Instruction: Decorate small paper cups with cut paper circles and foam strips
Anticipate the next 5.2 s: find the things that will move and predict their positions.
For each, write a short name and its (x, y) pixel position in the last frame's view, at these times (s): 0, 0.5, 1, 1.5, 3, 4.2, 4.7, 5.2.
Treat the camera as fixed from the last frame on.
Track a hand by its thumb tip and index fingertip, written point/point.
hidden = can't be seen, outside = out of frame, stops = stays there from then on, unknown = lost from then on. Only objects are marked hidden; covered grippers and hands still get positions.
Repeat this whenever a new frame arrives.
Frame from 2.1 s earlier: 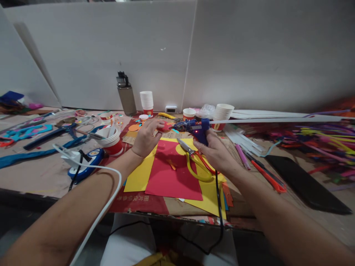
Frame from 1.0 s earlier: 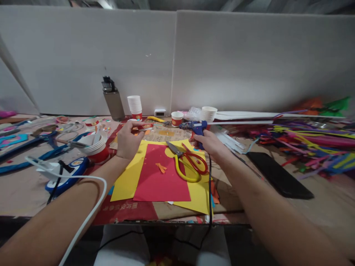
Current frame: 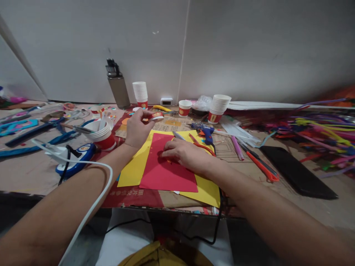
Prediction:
cut-down red and white paper cup: (157, 117) (159, 119) (160, 120) (160, 121) (162, 122) (176, 133) stops
orange foam strip: hidden hidden hidden hidden (164, 158) (186, 130) (181, 133) (179, 132)
left hand: (155, 120)/(152, 116) (157, 122)/(154, 118) (160, 123)/(155, 119) (157, 124)/(156, 120) (157, 126)/(157, 121) (168, 135)/(173, 133) (171, 137)/(176, 135) (171, 137)/(176, 135)
right hand: (169, 156)/(161, 160) (169, 157)/(162, 161) (170, 158)/(166, 163) (170, 158)/(165, 164) (172, 157)/(167, 159) (190, 129)/(190, 128) (185, 134)/(185, 132) (183, 136)/(182, 136)

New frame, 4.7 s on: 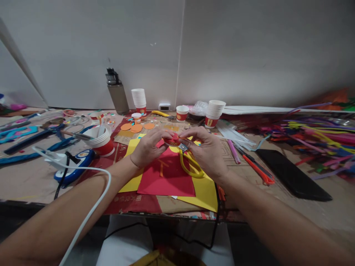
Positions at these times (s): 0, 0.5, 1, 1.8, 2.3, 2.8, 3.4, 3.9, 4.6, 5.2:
orange foam strip: (177, 138) (175, 137) (169, 124) (186, 134) stops
left hand: (168, 142)/(172, 140) (168, 142)/(172, 140) (172, 138)/(169, 130) (173, 134)/(171, 134) (173, 134)/(173, 135) (170, 130)/(171, 134) (170, 132)/(169, 137) (171, 131)/(169, 137) (171, 132)/(169, 137) (168, 129)/(172, 136)
right hand: (181, 139)/(181, 137) (179, 141)/(178, 141) (181, 137)/(192, 120) (178, 138)/(180, 142) (179, 138)/(181, 142) stops

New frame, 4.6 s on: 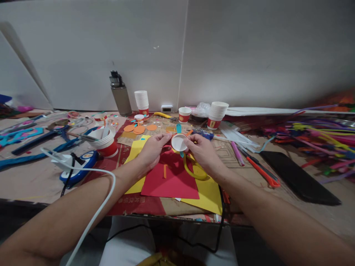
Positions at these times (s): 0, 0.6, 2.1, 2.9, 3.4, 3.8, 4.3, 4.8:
orange foam strip: (190, 134) (190, 134) (193, 131) (190, 133) (190, 134) (190, 134) (190, 134) (195, 130)
left hand: (174, 133)/(173, 139) (172, 131)/(175, 138) (169, 128)/(169, 133) (173, 133)/(170, 135) (173, 133)/(170, 135) (174, 134)/(169, 137) (174, 134)/(169, 137) (166, 128)/(163, 135)
right hand: (183, 140)/(187, 144) (183, 139)/(186, 144) (186, 136)/(189, 141) (184, 138)/(187, 143) (183, 139)/(186, 144) (183, 140)/(186, 143) (183, 139)/(186, 143) (189, 134)/(191, 139)

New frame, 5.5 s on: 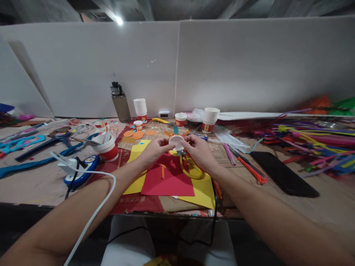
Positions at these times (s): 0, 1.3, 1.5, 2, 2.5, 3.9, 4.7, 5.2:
blue hot glue gun: (202, 138) (202, 138) (202, 138) (202, 138) (192, 136) (194, 125) stops
cut-down red and white paper cup: (176, 143) (165, 141) (156, 137) (152, 130) (157, 130) (160, 134) stops
left hand: (176, 143)/(174, 144) (166, 144)/(164, 143) (160, 138)/(155, 139) (154, 129)/(150, 130) (158, 131)/(154, 131) (159, 135)/(157, 131) stops
right hand: (180, 141)/(182, 144) (208, 121)/(207, 125) (225, 111)/(224, 116) (173, 174)/(168, 178) (191, 140)/(195, 143) (191, 140)/(192, 127) (191, 137)/(195, 125) (190, 137)/(195, 125)

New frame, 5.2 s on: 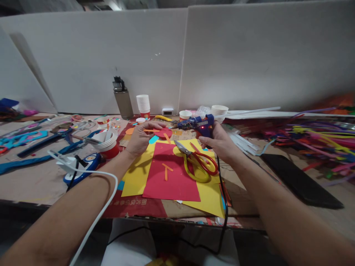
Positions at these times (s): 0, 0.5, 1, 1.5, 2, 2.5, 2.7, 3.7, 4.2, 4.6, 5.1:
blue hot glue gun: (203, 125) (202, 125) (203, 125) (204, 125) (207, 139) (209, 141) stops
cut-down red and white paper cup: (165, 134) (165, 133) (164, 135) (167, 136) (161, 128) (160, 125) (160, 126) (162, 127) (163, 130) (163, 130) (167, 137)
orange foam strip: (167, 137) (167, 138) (168, 139) (170, 142) (165, 131) (159, 119) (160, 120) hidden hidden hidden (166, 140)
orange foam strip: (166, 174) (166, 174) (166, 174) (166, 174) (166, 174) (166, 174) (166, 174) (163, 175) (163, 178) (170, 169) (181, 155)
left hand: (162, 133)/(161, 128) (162, 134)/(161, 128) (162, 135)/(162, 130) (165, 138)/(163, 132) (161, 131)/(157, 124) (162, 129)/(156, 123) (163, 130)/(157, 123) (164, 132)/(158, 128) (164, 133)/(158, 129) (164, 134)/(159, 129) (167, 139)/(163, 133)
right hand: (197, 138)/(202, 124) (197, 138)/(202, 126) (197, 138)/(201, 124) (204, 137)/(207, 126) (206, 142)/(210, 142) (165, 170)/(161, 174) (164, 172)/(166, 176) (165, 177)/(165, 175) (164, 175)/(166, 177) (168, 164)/(167, 166) (189, 142)/(188, 142)

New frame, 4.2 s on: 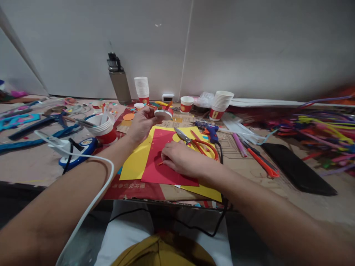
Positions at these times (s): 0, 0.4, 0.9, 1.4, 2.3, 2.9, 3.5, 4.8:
cut-down red and white paper cup: (163, 115) (164, 114) (167, 121) (175, 130) (175, 131) (174, 127) (174, 122) (175, 120)
orange foam strip: hidden hidden (166, 124) (174, 132) (169, 128) hidden hidden (180, 106)
orange foam strip: (162, 163) (170, 155) (181, 141) (196, 123) (184, 126) (182, 123) (188, 122) (189, 122)
left hand: (164, 117)/(158, 113) (165, 118)/(159, 113) (168, 123)/(163, 117) (173, 129)/(173, 125) (176, 131)/(172, 125) (176, 133)/(173, 124) (177, 129)/(176, 126) (176, 125)/(175, 124)
right hand: (163, 161)/(166, 163) (168, 150)/(166, 152) (191, 127)/(190, 128) (197, 119)/(200, 118) (190, 127)/(191, 126) (188, 129)/(189, 127) (190, 125)/(185, 124) (192, 122)/(195, 117)

